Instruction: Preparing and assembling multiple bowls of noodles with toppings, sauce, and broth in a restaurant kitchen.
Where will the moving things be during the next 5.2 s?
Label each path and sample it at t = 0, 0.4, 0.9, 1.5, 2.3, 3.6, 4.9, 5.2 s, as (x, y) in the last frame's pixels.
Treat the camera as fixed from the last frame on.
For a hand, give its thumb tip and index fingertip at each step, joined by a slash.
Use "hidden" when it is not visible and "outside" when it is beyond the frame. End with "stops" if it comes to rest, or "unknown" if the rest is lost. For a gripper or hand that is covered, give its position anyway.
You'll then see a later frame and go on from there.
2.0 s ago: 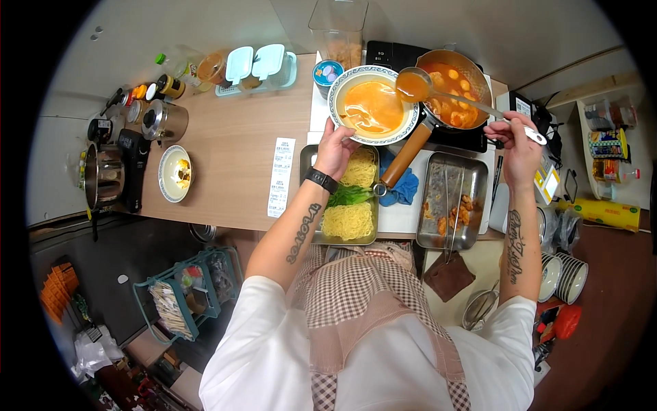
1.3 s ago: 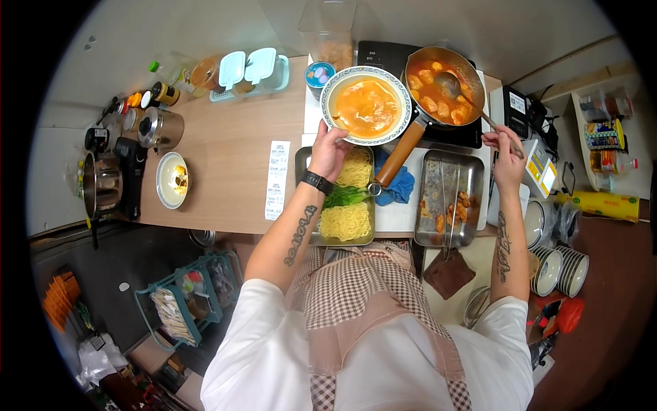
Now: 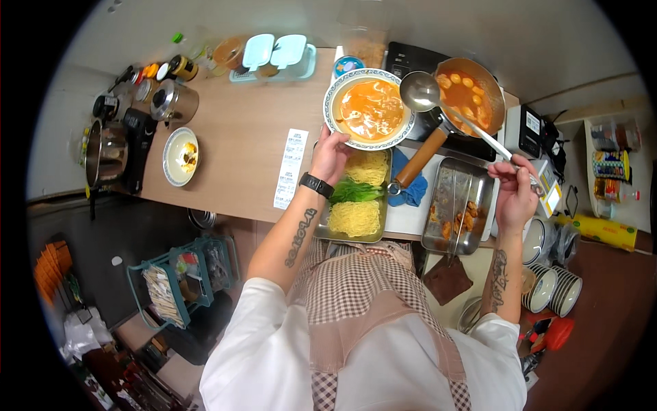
white bowl with blue patterned rim: (370, 109) (295, 128) (248, 133) stops
white bowl with blue patterned rim: (181, 156) (181, 156) (181, 156) (179, 160) (344, 119) (394, 104) stops
long steel ladle: (459, 118) (358, 131) (298, 139) (299, 144) (492, 116) (476, 117) (461, 118) (494, 119)
left hand: (345, 135)/(343, 114) (287, 157)/(280, 138) (251, 158)/(246, 145) (194, 178)/(186, 173) (315, 151)/(308, 125) (366, 126)/(360, 106) stops
right hand: (524, 169)/(513, 156) (429, 161)/(417, 151) (347, 155)/(338, 149) (356, 165)/(348, 157) (509, 144)/(503, 136) (504, 169)/(498, 157) (500, 162)/(491, 151) (508, 151)/(503, 140)

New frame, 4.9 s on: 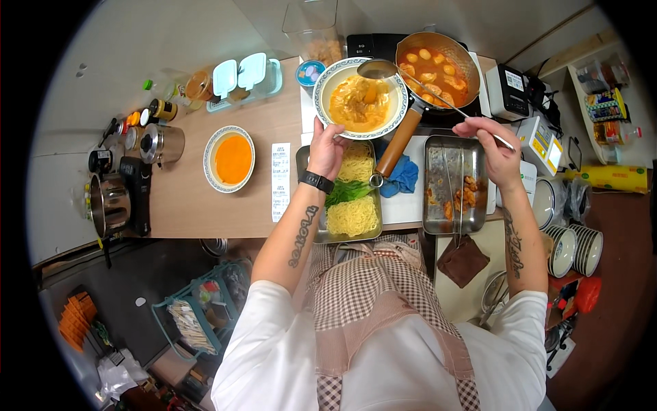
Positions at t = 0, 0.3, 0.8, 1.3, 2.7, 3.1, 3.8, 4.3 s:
long steel ladle: (426, 92) (466, 85) (473, 85) (466, 86) (465, 85) (459, 81) (464, 92) (468, 87)
right hand: (479, 128)/(466, 119) (489, 114)/(481, 105) (503, 103)/(493, 96) (513, 96)/(501, 93) (511, 95)/(499, 93) (523, 91)/(508, 87) (498, 114)/(489, 107) (517, 97)/(505, 94)

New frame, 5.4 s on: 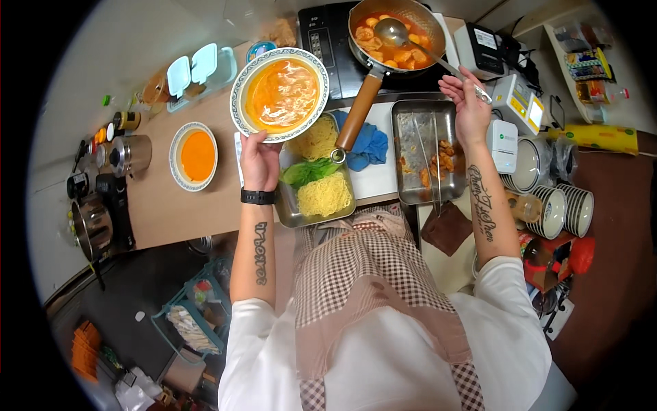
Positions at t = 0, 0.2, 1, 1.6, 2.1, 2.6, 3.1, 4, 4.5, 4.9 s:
white bowl with blue patterned rim: (279, 96) (260, 117) (165, 217) (169, 207) stops
metal tongs: (431, 164) (431, 164) (451, 223) (171, 229) (162, 213) (161, 212) (161, 211) (165, 215) stops
left hand: (261, 131)/(258, 113) (245, 156)/(239, 138) (172, 244)/(167, 229) (175, 229)/(170, 216) (174, 237)/(177, 222) (210, 267)/(216, 260) (224, 274)/(229, 269) (234, 280)/(238, 277) stops
right hand: (468, 79)/(459, 68) (451, 105)/(451, 94) (459, 221)/(469, 212) (205, 238)/(201, 221) (185, 213)/(188, 208) (188, 210)/(191, 203) (186, 202)/(185, 194) (190, 204)/(191, 195) (185, 199)/(186, 190) (187, 199)/(187, 188)

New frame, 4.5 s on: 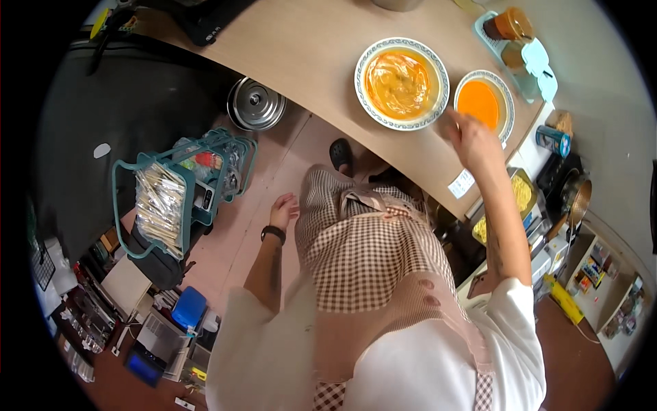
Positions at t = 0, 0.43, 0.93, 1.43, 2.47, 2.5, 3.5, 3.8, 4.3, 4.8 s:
metal tongs: (428, 105) (427, 113) (427, 108) (425, 100) (444, 119) (437, 117) (492, 133) (498, 133) stops
left hand: (293, 198)/(293, 193) (293, 200)/(292, 195) (292, 201)/(291, 197) (294, 200)/(292, 196) (291, 205)/(289, 201) (289, 205)/(287, 201) (295, 211)/(294, 206) (299, 190)/(299, 186) (294, 187)/(294, 185) (314, 201)/(313, 195)
right hand: (457, 132)/(457, 122) (458, 135)/(458, 120) (460, 135)/(458, 122) (455, 127)/(452, 114) (462, 129)/(461, 118) (465, 132)/(463, 121) (505, 158)/(506, 147) (506, 163)/(508, 152) (504, 161)/(499, 160) (512, 157)/(509, 155)

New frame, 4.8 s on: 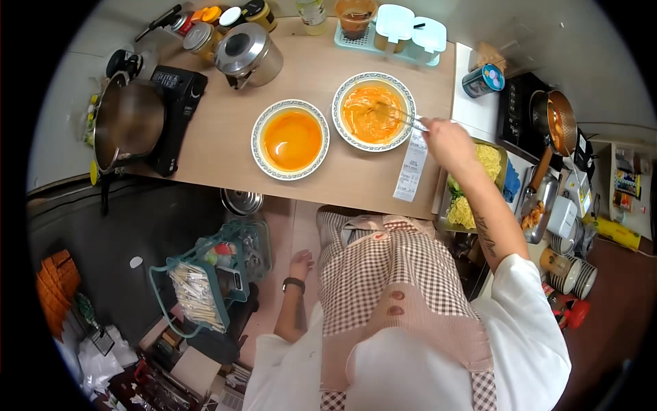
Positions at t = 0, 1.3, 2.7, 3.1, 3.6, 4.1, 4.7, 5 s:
metal tongs: (406, 117) (394, 140) (396, 148) (393, 126) (393, 117) (396, 117) (403, 131) (395, 127)
left hand: (309, 254)/(309, 250) (310, 260)/(309, 255) (312, 260)/(311, 256) (313, 259)/(311, 256) (333, 233)/(330, 222) (343, 236)/(340, 225) (340, 235)/(336, 224) (358, 226)/(356, 214)
right hand: (429, 133)/(429, 132) (422, 153)/(420, 147) (424, 162)/(422, 150) (422, 146)/(422, 139) (422, 137)/(421, 124) (430, 131)/(425, 129) (430, 138)/(432, 137) (423, 134)/(422, 133)

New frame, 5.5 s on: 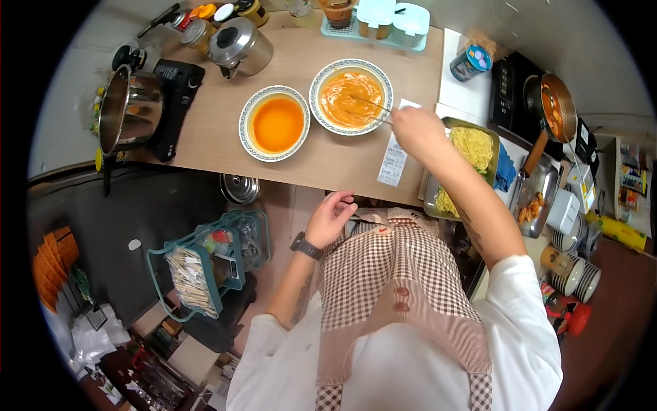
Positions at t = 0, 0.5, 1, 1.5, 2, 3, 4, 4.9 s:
metal tongs: (373, 110) (431, 135) (479, 178) (388, 127) (387, 100) (327, 144) (316, 107) (299, 117)
rectangular steel tray with greens: (462, 171) (460, 170) (440, 161) (343, 149) (294, 159) (238, 135) (185, 143) (179, 149)
portion of yellow noodles: (472, 147) (472, 147) (453, 129) (339, 108) (334, 84) (347, 88) stops
portion of yellow noodles: (447, 201) (447, 201) (445, 190) (354, 183) (309, 192) (257, 158) (252, 125) (256, 135)
left hand: (353, 207)/(352, 195) (430, 191)/(424, 170) (399, 178)/(392, 148) (308, 185)/(292, 154) (272, 198)/(253, 176) (233, 178)/(214, 163) (194, 173)/(178, 168) (187, 177)/(170, 174)
right hand: (403, 123)/(402, 125) (453, 170)/(459, 156) (493, 208)/(498, 200) (411, 141)/(407, 135) (416, 112)/(410, 106) (362, 145)/(354, 131) (340, 105)/(330, 101) (321, 111)/(327, 109)

